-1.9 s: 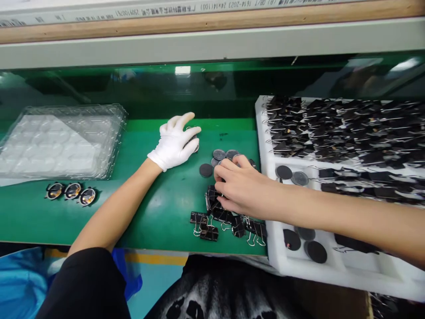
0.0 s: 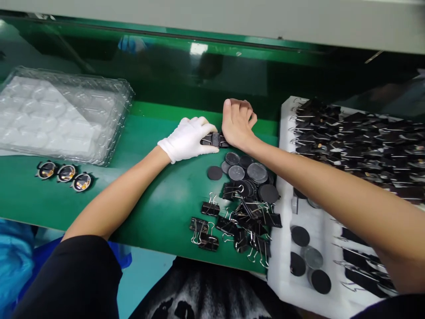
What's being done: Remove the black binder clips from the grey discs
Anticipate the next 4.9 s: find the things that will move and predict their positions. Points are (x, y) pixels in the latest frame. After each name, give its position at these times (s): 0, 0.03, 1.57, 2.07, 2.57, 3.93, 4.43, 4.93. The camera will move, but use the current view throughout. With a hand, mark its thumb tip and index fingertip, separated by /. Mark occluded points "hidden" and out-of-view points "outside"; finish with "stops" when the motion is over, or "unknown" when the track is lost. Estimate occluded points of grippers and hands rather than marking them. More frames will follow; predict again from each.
grey disc on watch case: (215, 139) (215, 139) outside outside hidden hidden hidden hidden
black binder clip: (207, 139) (207, 139) outside outside hidden hidden hidden hidden
round watch case: (82, 183) (82, 183) hidden hidden hidden (152, 194) (182, 178) (208, 145)
round watch case: (46, 170) (46, 170) hidden hidden hidden (144, 163) (164, 147) (164, 147)
grey disc: (312, 258) (312, 258) (312, 258) (312, 258) (312, 258) hidden (326, 233) (253, 132)
right hand: (227, 101)/(226, 102) (227, 102)/(226, 102) outside outside unknown

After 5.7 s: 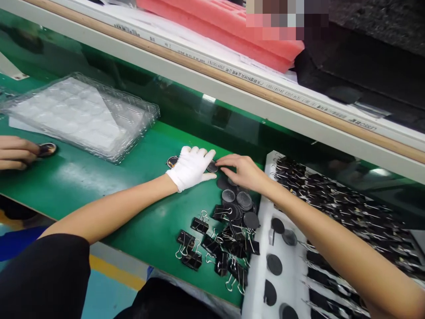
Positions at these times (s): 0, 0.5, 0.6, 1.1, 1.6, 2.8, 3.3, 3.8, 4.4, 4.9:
black binder clip: hidden (221, 212) (219, 207) (221, 166) (219, 168) (219, 168) (213, 162) (203, 159) (201, 160) (204, 164)
black binder clip: (200, 225) (200, 225) (200, 225) (200, 225) (200, 225) (200, 225) (200, 225) (231, 174) (218, 166) (220, 166)
left hand: (215, 175)/(212, 154) (211, 178)/(218, 164) (210, 176)/(214, 168) (208, 165)/(209, 163) (206, 172)/(208, 162) (215, 175)/(208, 164) (211, 162)/(210, 155) (207, 166)/(203, 151) (204, 167)/(196, 156) (207, 171)/(198, 160)
right hand: (223, 169)/(214, 169) (224, 210)/(227, 211) (224, 202)/(224, 206) (228, 164)/(220, 166) (227, 148)/(220, 142) (223, 142)/(220, 141) (204, 192)/(211, 190) (229, 171)/(226, 172) (216, 132)/(215, 136) (225, 137)/(220, 139)

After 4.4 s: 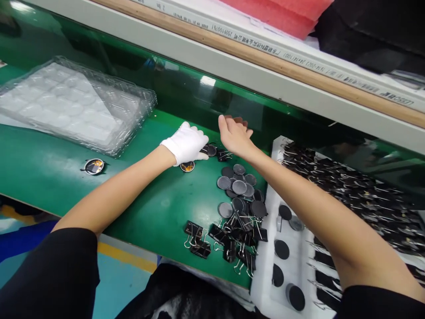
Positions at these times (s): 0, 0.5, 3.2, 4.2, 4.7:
round watch case: (211, 152) (215, 155) outside hidden hidden
round watch case: (187, 166) (187, 166) (187, 166) (187, 166) (211, 162)
grey disc: (211, 150) (215, 153) outside hidden hidden
black binder clip: (204, 150) (207, 153) (325, 312) hidden hidden
grey disc: hidden hidden (286, 221) (277, 206) (272, 197)
left hand: (207, 157)/(198, 146) (211, 160)/(200, 150) (226, 167)/(242, 157) (176, 152)/(178, 139) (214, 171)/(205, 157)
right hand: (219, 118)/(218, 123) (229, 124)/(223, 126) outside (280, 272)/(273, 249) (275, 211)/(266, 192)

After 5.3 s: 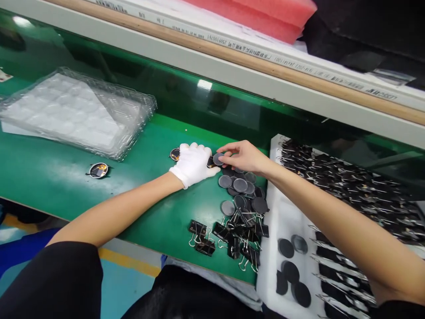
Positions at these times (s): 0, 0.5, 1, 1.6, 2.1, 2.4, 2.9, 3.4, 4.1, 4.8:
round watch case: (211, 162) (215, 162) (211, 164) (208, 160) (208, 160) (210, 160) (213, 159) (211, 159) (210, 155) (206, 153)
grey disc: (218, 159) (215, 160) (211, 162) (207, 158) (207, 159) (209, 159) (212, 158) (210, 158) (209, 154) (206, 151)
black binder clip: hidden hidden (245, 214) (224, 156) (219, 160) (220, 160) (219, 159) (218, 155) (201, 152) (199, 150)
black binder clip: hidden hidden hidden hidden hidden hidden hidden hidden (226, 156) (217, 155)
left hand: (218, 168)/(206, 158) (218, 167)/(218, 155) (219, 171)/(212, 157) (211, 165)/(204, 155) (211, 165)/(201, 155) (213, 163)/(203, 153) (218, 165)/(208, 153) (216, 167)/(215, 150) (202, 160)/(199, 149) (202, 158)/(195, 148)
right hand: (218, 159)/(216, 156) (223, 165)/(231, 162) (255, 223)/(239, 210) (231, 163)/(220, 153) (217, 124)/(215, 130) (224, 129)/(219, 132) (224, 130)/(221, 132) (230, 180)/(224, 176) (233, 157)/(231, 167) (214, 123)/(213, 125)

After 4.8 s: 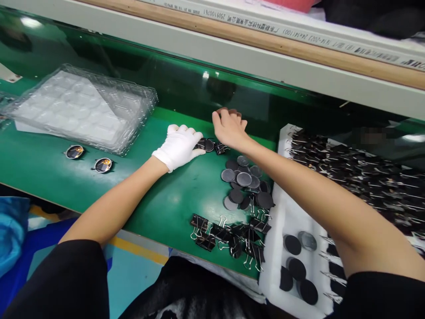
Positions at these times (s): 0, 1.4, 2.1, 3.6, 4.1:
round watch case: (209, 146) (247, 155) (324, 206) hidden hidden
round watch case: (177, 147) (177, 147) hidden (185, 147) (204, 153)
grey disc: (209, 144) (247, 153) (325, 204) hidden hidden
black binder clip: (201, 144) (236, 157) (303, 198) hidden hidden
black binder clip: (220, 148) (260, 152) (346, 215) hidden hidden
grey disc: (307, 240) (307, 240) (307, 240) (266, 174) (210, 153)
left hand: (204, 151)/(198, 141) (224, 149)/(221, 153) (219, 146)/(222, 142) (193, 156)/(190, 143) (209, 163)/(211, 138)
right hand: (216, 113)/(216, 116) (252, 156)/(244, 155) (322, 205)/(313, 200) (275, 187)/(267, 169) (210, 160)/(211, 153)

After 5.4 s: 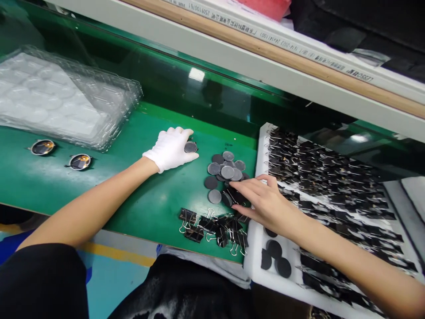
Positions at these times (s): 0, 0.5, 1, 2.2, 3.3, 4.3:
black binder clip: (238, 198) (241, 195) (209, 143) (203, 146) (192, 137) (184, 143)
black binder clip: hidden hidden hidden hidden (264, 172) (203, 144)
left hand: (196, 153)/(192, 133) (194, 153)/(193, 134) (190, 148)/(190, 128) (197, 152)/(196, 127) (188, 157)/(197, 138) (189, 150)/(186, 139)
right hand: (235, 202)/(230, 188) (237, 200)/(233, 197) (213, 138)/(208, 140) (206, 112)/(206, 117) (261, 175)/(255, 156) (202, 112)/(204, 118)

